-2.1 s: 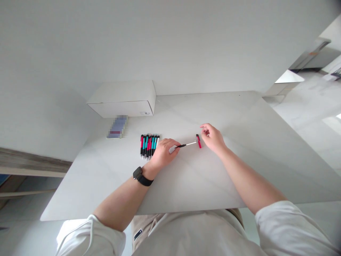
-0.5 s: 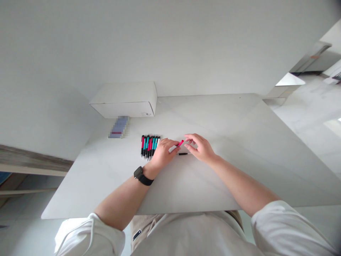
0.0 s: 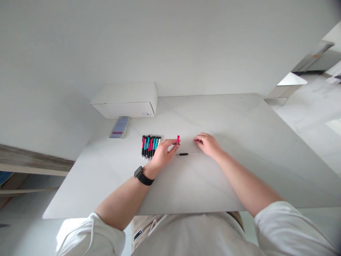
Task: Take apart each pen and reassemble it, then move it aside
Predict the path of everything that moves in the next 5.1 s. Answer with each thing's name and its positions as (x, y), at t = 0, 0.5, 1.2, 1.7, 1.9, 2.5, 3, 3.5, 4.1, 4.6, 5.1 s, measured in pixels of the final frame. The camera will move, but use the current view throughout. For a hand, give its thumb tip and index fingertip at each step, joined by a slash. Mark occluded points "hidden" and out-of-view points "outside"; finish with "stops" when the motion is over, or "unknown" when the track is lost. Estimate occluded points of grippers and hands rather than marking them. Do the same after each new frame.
red pen barrel: (178, 140) (180, 142) (183, 144) (184, 145) (184, 146) (185, 146) (196, 134) (200, 132) (200, 133) (197, 136) (195, 138)
black pen grip with refill: (184, 154) (184, 154) (184, 154) (184, 154) (184, 154) (184, 154) (183, 154) (181, 145) (177, 141) stops
left hand: (178, 146)/(180, 142) (180, 147)/(181, 144) (181, 148)/(182, 146) (182, 149)/(183, 147) (182, 150)/(183, 147) (182, 151)/(183, 147) (182, 157)/(183, 153) (178, 147)/(179, 144) (175, 143)/(175, 141) stops
right hand: (196, 142)/(193, 142) (192, 144)/(192, 144) (191, 141)/(192, 140) (189, 144)/(189, 143) (189, 145)/(188, 144) (186, 150)/(184, 145) (197, 135)/(197, 134) (199, 133)/(199, 132) (198, 134)/(199, 133) (194, 138)/(195, 137) (195, 140)/(193, 138)

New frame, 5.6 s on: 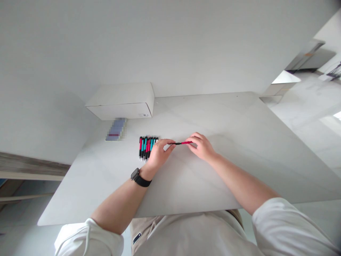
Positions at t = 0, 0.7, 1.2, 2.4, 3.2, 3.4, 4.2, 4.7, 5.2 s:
red pen barrel: (187, 143) (186, 145) (186, 144) (186, 144) (186, 144) (186, 144) (186, 145) (190, 137) (199, 133)
black pen grip with refill: (177, 144) (177, 144) (177, 144) (178, 144) (177, 145) (177, 145) (177, 146) (182, 144) (197, 142)
right hand: (189, 144)/(185, 143) (187, 146)/(184, 145) (188, 145)/(185, 144) (187, 145)/(184, 144) (187, 145)/(185, 145) (187, 145)/(185, 145) (186, 146)/(185, 146) (195, 135)/(193, 133) (201, 130)/(202, 127)

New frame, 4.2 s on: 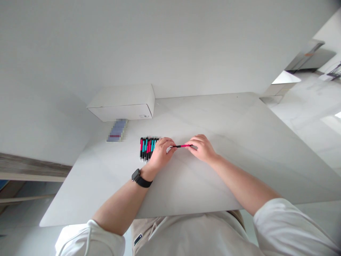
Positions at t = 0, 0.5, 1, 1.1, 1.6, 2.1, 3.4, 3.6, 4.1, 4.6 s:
red pen barrel: (186, 146) (190, 138) (200, 134) (201, 134) (200, 134) (203, 132) (209, 130) stops
black pen grip with refill: (177, 146) (183, 145) (197, 142) (198, 142) (197, 144) (200, 142) hidden hidden hidden (212, 139)
left hand: (176, 148)/(176, 147) (179, 150)/(181, 148) (176, 148)/(179, 146) (177, 148)/(179, 147) (177, 148)/(180, 148) (177, 148)/(179, 148) (178, 150)/(182, 150) stops
right hand: (186, 147)/(186, 147) (195, 136)/(193, 134) (201, 130)/(202, 128) (202, 130)/(203, 127) (201, 130)/(202, 127) (203, 128)/(204, 124) (210, 134)/(209, 132) (209, 135)/(207, 131) (208, 135)/(208, 133) (208, 128)/(209, 128)

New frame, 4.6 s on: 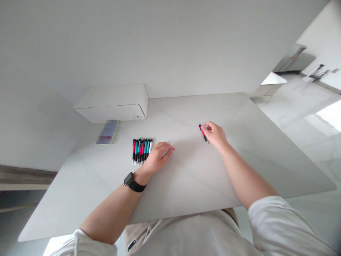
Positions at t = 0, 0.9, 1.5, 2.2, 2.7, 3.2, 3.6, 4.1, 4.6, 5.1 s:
white pen barrel: (151, 145) (151, 145) (151, 145) (153, 145) (175, 152) (178, 142) stops
black pen grip: hidden (149, 155) (149, 155) (158, 156) (165, 156) (168, 144) stops
left hand: (172, 151)/(175, 151) (174, 156)/(176, 156) (180, 176)/(184, 172) (155, 148)/(152, 148) (172, 155)/(172, 151) (167, 146)/(166, 144) stops
right hand: (202, 127)/(203, 127) (188, 136)/(179, 138) (194, 131)/(190, 130) (189, 138)/(187, 133) (179, 153)/(175, 153) (184, 143)/(181, 140) (184, 141)/(182, 143) (184, 142)/(183, 139) (183, 143)/(182, 143) (183, 143)/(182, 142)

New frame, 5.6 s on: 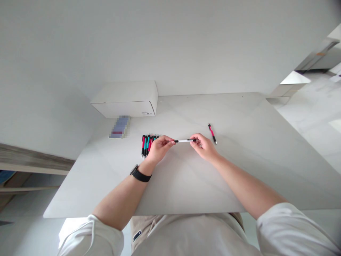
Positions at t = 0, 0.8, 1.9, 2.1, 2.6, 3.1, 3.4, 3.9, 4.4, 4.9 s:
white pen barrel: (185, 141) (185, 140) (186, 140) (186, 141) (186, 141) (187, 141) (186, 139) (186, 141) (199, 135) (200, 138)
black pen grip: (176, 142) (175, 141) (176, 141) (176, 141) (176, 141) (176, 141) (176, 141) (170, 147) stops
right hand: (191, 143)/(191, 140) (193, 141)/(192, 142) (191, 142)/(191, 138) (194, 140)/(192, 143) (194, 139)/(192, 141) (193, 140)/(192, 143) (194, 139)/(192, 139) (192, 141)/(191, 139) (204, 131)/(203, 131) (202, 136)/(198, 133)

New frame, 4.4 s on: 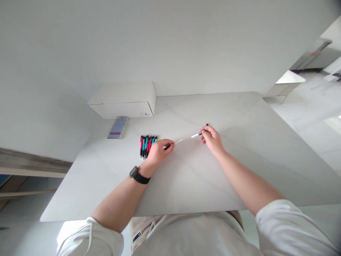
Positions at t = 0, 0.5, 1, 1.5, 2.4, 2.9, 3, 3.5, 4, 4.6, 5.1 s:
white pen barrel: (197, 135) (198, 137) (199, 130) (199, 143) (194, 141) (196, 140) (196, 140) (195, 137) stops
white ink refill: (177, 142) (178, 142) (177, 142) (178, 142) (178, 143) (178, 142) (178, 142) (180, 145) (181, 148) (182, 144) (187, 142)
right hand: (202, 131)/(201, 131) (200, 136)/(197, 133) (206, 128)/(209, 121) (196, 137)/(197, 137) (197, 145)/(195, 137) (198, 146)/(195, 137) (198, 146)/(195, 137) (190, 146)/(186, 140) (185, 149)/(183, 149) (191, 144)/(188, 145) (191, 142)/(191, 143)

